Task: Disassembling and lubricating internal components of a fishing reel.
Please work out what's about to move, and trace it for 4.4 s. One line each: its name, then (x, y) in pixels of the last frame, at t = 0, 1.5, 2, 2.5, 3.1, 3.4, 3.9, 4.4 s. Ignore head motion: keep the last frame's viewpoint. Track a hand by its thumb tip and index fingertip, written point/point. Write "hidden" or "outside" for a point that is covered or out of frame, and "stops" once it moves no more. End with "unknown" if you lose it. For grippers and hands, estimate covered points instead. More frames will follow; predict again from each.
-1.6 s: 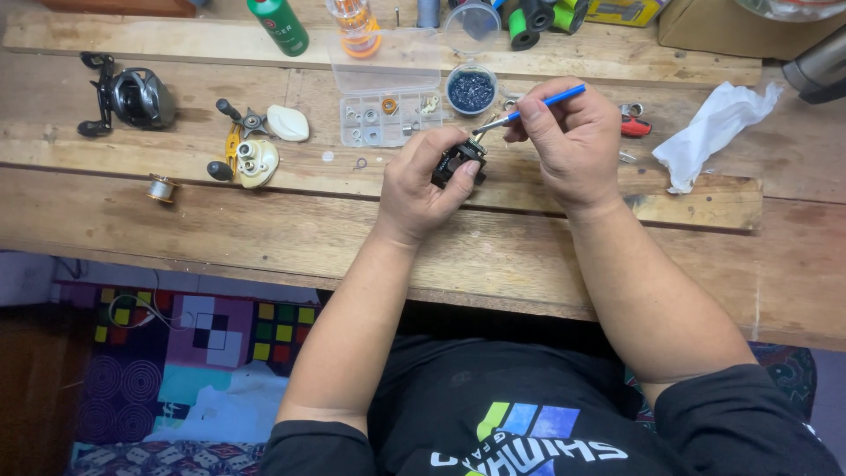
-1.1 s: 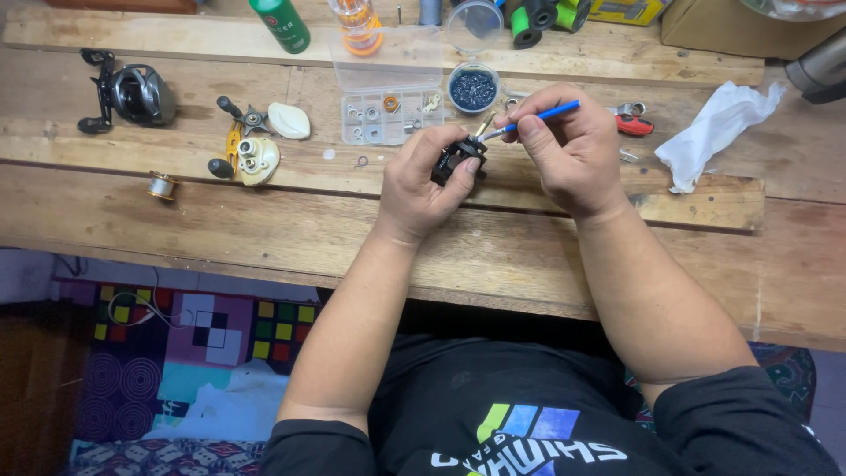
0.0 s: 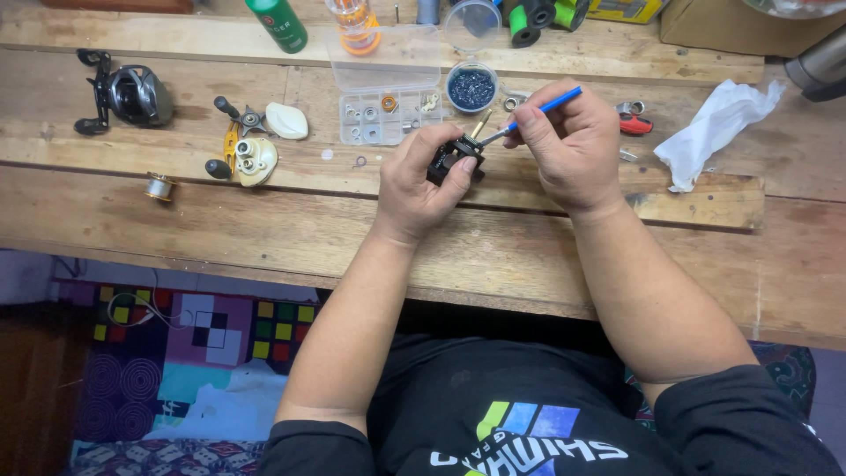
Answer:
black fishing reel frame with brass shaft: (456, 159) (448, 159) (441, 147) (441, 147) (440, 147) (451, 153) (459, 160) (460, 160)
small blue-handled brush: (530, 116) (547, 99) (507, 70) (499, 82) (529, 70) (557, 101) (538, 124) (538, 126)
left hand: (467, 158)/(459, 134) (457, 155)/(444, 130) (447, 142)/(433, 119) (447, 141)/(432, 117) (447, 142)/(433, 120) (461, 147)/(448, 124) (474, 159)/(464, 132) (472, 160)/(463, 134)
right hand: (518, 108)/(523, 115) (544, 90)/(542, 92) (501, 63)/(499, 59) (487, 81)/(488, 75) (519, 70)/(517, 64) (548, 91)/(554, 97) (522, 118)/(530, 120) (522, 115)/(528, 121)

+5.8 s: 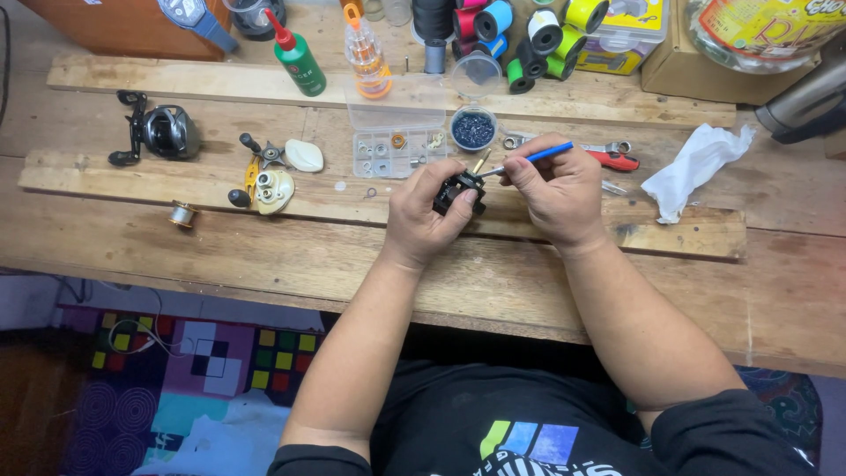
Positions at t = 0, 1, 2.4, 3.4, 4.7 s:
black fishing reel frame with brass shaft: (460, 192) (456, 189) (443, 181) (452, 185) (461, 192)
small blue-handled brush: (526, 160) (527, 157) (527, 132) (538, 142) (521, 150)
left hand: (472, 190)/(463, 168) (466, 186)/(459, 165) (447, 176)/(436, 156) (462, 180)/(452, 160) (475, 192)/(467, 169)
right hand: (511, 155)/(513, 160) (513, 151)/(513, 147) (519, 125)/(520, 116) (526, 130)/(530, 143) (504, 142)/(512, 150)

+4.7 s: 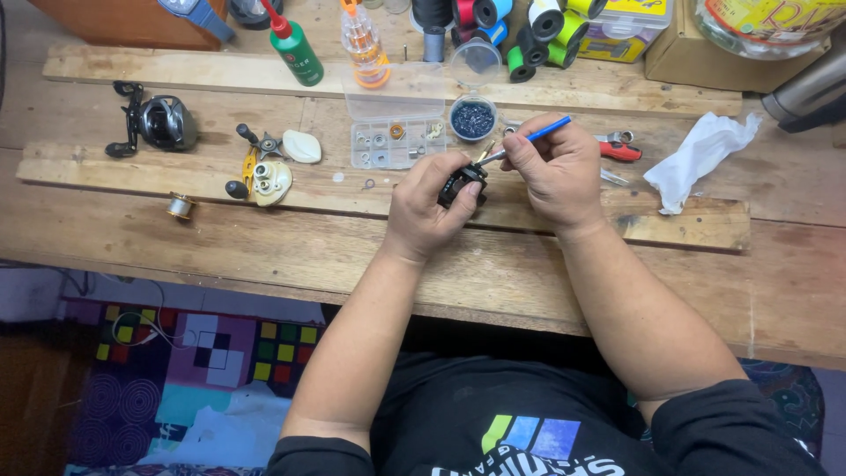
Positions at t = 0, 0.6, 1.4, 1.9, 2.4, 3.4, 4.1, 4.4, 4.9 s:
small blue-handled brush: (525, 140) (522, 143) (529, 149) (531, 148) (522, 149) (508, 121) (529, 143) (524, 147) (522, 149)
left hand: (477, 183)/(470, 160) (477, 182)/(470, 159) (471, 179)/(463, 158) (467, 179)/(459, 156) (471, 178)/(463, 156) (461, 171)/(449, 152) (469, 177)/(462, 156) stops
right hand: (508, 131)/(515, 140) (505, 134)/(511, 143) (508, 144)/(511, 150) (514, 144)/(513, 144) (500, 149)/(501, 144) (501, 119)/(500, 113) (515, 130)/(522, 142) (509, 139)/(517, 147) (509, 146)/(509, 147)

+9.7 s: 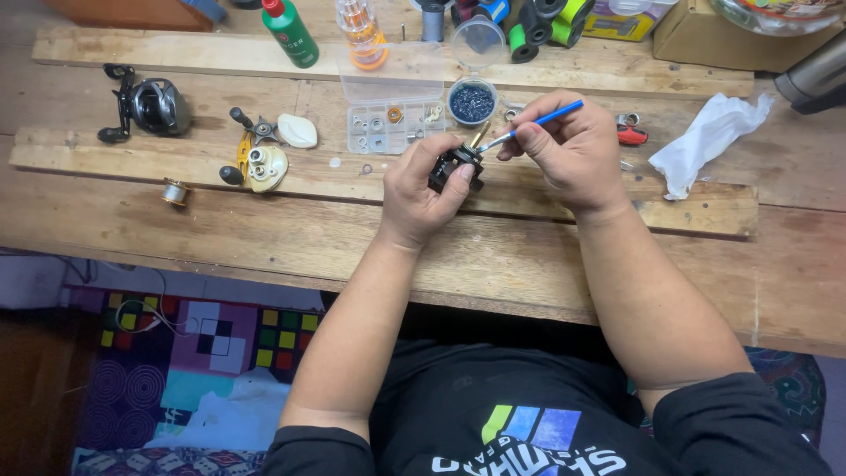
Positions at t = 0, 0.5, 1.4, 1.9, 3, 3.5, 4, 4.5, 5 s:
small blue-handled brush: (530, 127) (526, 130) (522, 130) (525, 134) (504, 108) (541, 100) (529, 125) stops
left hand: (466, 165)/(458, 144) (468, 167)/(460, 145) (471, 169)/(463, 145) (466, 167)/(460, 145) (451, 158)/(441, 138) (454, 160)/(444, 140) (464, 166)/(458, 145) stops
right hand: (518, 122)/(519, 122) (512, 131)/(514, 130) (506, 132)/(506, 127) (510, 134)/(511, 131) (495, 108)/(492, 100) (533, 87)/(536, 99) (512, 117)/(521, 123) stops

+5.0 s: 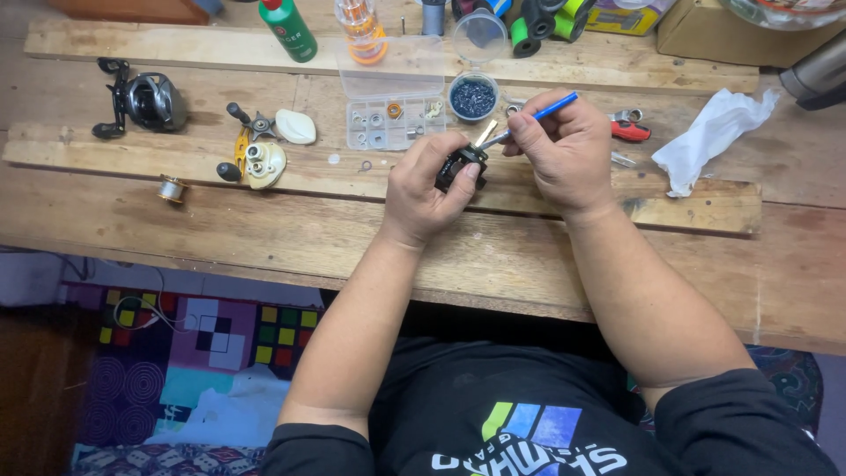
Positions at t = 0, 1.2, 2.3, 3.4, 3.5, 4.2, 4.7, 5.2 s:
black fishing reel frame with brass shaft: (461, 165) (454, 164) (454, 164) (455, 165) (453, 164) (459, 165) (458, 165) (443, 153)
small blue-handled brush: (529, 122) (524, 120) (528, 124) (525, 121) (526, 122) (525, 119) (526, 121) (531, 94)
left hand: (475, 162)/(469, 141) (459, 162)/(453, 138) (461, 162)/(453, 138) (464, 163)/(456, 141) (459, 162)/(453, 138) (467, 163)/(459, 139) (466, 163)/(460, 142) (447, 150)/(433, 128)
right hand: (513, 111)/(521, 120) (512, 111)/(517, 118) (512, 116)/(516, 125) (510, 112)/(516, 122) (509, 113)/(517, 125) (513, 110)/(516, 119) (507, 112)/(515, 123) (516, 92)/(518, 87)

